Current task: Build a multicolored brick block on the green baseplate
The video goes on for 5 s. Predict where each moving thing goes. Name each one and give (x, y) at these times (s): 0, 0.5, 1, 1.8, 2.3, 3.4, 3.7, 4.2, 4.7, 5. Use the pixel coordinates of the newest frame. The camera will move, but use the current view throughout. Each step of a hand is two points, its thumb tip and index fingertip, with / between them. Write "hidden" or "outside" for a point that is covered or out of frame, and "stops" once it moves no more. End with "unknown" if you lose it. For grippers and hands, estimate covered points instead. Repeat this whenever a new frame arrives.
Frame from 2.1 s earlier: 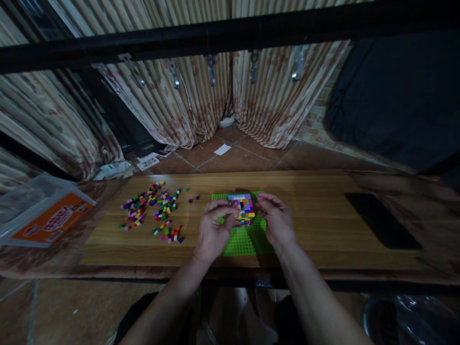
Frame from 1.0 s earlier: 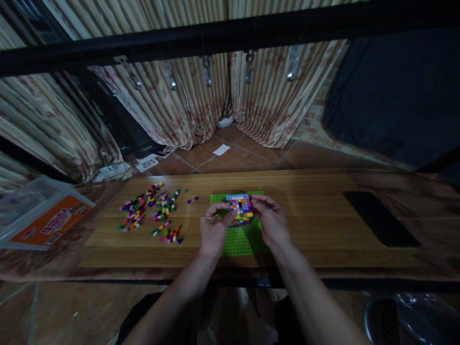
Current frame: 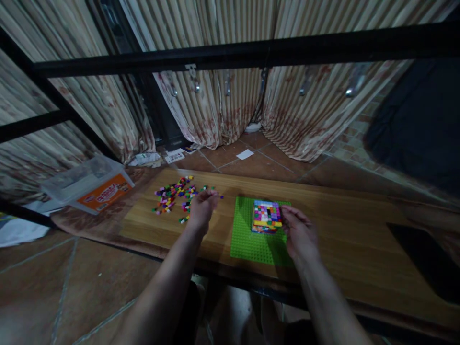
left hand: (218, 196)/(219, 196) (214, 203)/(218, 202) (256, 219)/(263, 220) (265, 225)/(271, 219) (267, 224)/(270, 219) (258, 221)/(261, 213) (220, 198)/(222, 193) (221, 198)/(224, 199) (250, 215)/(257, 216) (258, 223)/(266, 219)

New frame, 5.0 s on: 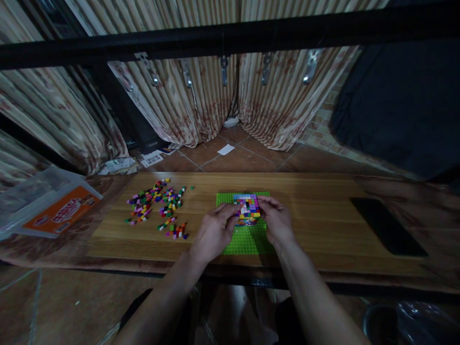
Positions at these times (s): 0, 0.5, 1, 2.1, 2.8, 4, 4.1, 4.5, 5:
small white brick: hidden hidden hidden hidden hidden (229, 201) (233, 202) (242, 200) hidden
small green brick: hidden hidden hidden hidden hidden (232, 198) (232, 198) (233, 206) (232, 209)
left hand: (238, 217)/(245, 213) (241, 218)/(245, 210) (240, 218)/(244, 211) (241, 220)/(249, 213) (174, 199)/(178, 199) (230, 207)/(230, 199) (232, 208)/(232, 198) (231, 209)/(234, 202) (223, 216)/(231, 210)
right hand: (258, 200)/(258, 199) (258, 201)/(257, 199) (258, 200)/(258, 199) (258, 201)/(258, 199) (258, 203)/(258, 200) (242, 202)/(239, 197) (237, 205)/(233, 200) (243, 202)/(241, 201) (236, 213)/(235, 211)

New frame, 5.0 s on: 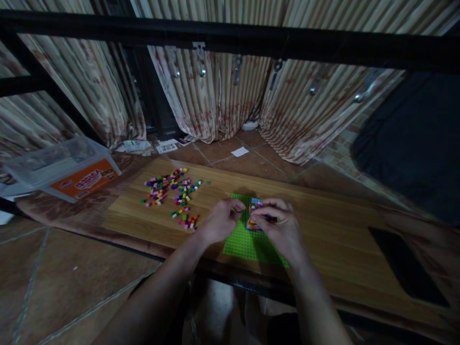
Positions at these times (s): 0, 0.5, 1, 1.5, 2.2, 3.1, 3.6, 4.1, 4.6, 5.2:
small dark blue brick: (195, 227) (195, 227) (195, 227) (195, 227) (195, 227) (195, 227) (195, 227) (195, 227) (193, 230) (237, 210)
left hand: (238, 216)/(247, 212) (242, 218)/(253, 216) (245, 213)/(251, 211) (250, 215)/(256, 214) (255, 218)/(256, 214) (261, 214)/(254, 212) (260, 214)/(255, 216) (177, 170)/(181, 180) (172, 172)/(175, 178) (236, 211)/(236, 217)
right hand: (253, 215)/(252, 214) (257, 217)/(255, 217) (259, 215)/(256, 212) (264, 211)/(265, 207) (271, 206)/(271, 205) (260, 213)/(263, 201) (261, 215)/(262, 205) (211, 227)/(209, 222) (196, 232)/(194, 233) (242, 214)/(240, 210)

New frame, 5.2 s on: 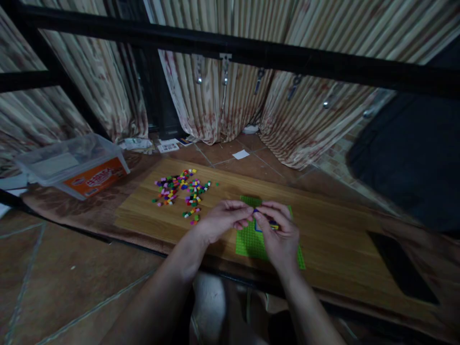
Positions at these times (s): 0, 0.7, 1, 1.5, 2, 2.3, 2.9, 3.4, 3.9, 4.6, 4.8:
left hand: (256, 211)/(253, 218) (277, 220)/(271, 225) (267, 214)/(262, 221) (267, 220)/(265, 220) (267, 221)/(265, 221) (264, 222)/(264, 222) (207, 208)/(211, 209) (208, 217)/(212, 216) (262, 221)/(263, 222) (271, 222)/(266, 222) (273, 223)/(264, 219)
right hand: (259, 215)/(257, 211) (275, 223)/(270, 220) (282, 219)/(280, 217) (271, 222)/(269, 220) (273, 221)/(270, 221) (272, 222)/(269, 221) (285, 219)/(284, 217) (289, 217)/(288, 215) (298, 212)/(300, 211) (286, 211)/(287, 209) (285, 210)/(286, 205)

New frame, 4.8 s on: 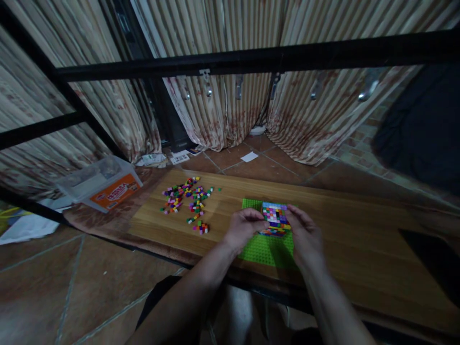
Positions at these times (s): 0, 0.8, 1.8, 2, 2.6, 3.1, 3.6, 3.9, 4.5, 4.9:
small teal brick: hidden hidden hidden hidden hidden (253, 201) (261, 204) (261, 207) stops
left hand: (272, 225)/(264, 222) (274, 223)/(265, 220) (205, 192)/(204, 185) (213, 193)/(210, 185) (210, 198)/(213, 196) (254, 205)/(257, 200) (261, 206)/(265, 199) (261, 208)/(267, 202) (263, 204)/(262, 197) (264, 204)/(263, 199)
right hand: (286, 210)/(288, 205) (285, 210)/(285, 205) (281, 207)/(279, 206) (284, 206)/(279, 206) (280, 204)/(278, 205) (285, 197)/(281, 199) (284, 197)/(281, 199) (276, 198)/(271, 199) (265, 203)/(264, 201) (263, 204)/(264, 203)

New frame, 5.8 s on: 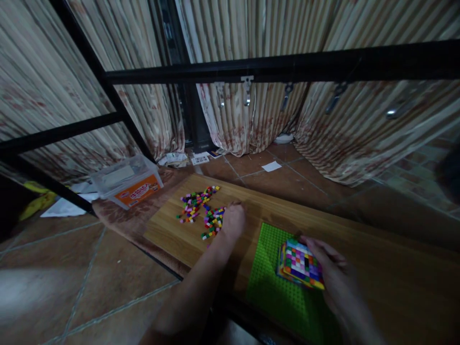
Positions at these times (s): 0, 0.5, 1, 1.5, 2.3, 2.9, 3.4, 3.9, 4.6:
small pink brick: hidden hidden hidden hidden hidden hidden (275, 233) (303, 246) (297, 245)
left hand: (243, 213)/(249, 216) (226, 212)/(227, 207) (230, 216)/(224, 208) (204, 202)/(205, 197) (212, 222)/(214, 223) (214, 222)/(217, 222) (274, 237)/(273, 238) (305, 255)/(302, 252) (280, 238)/(285, 236)

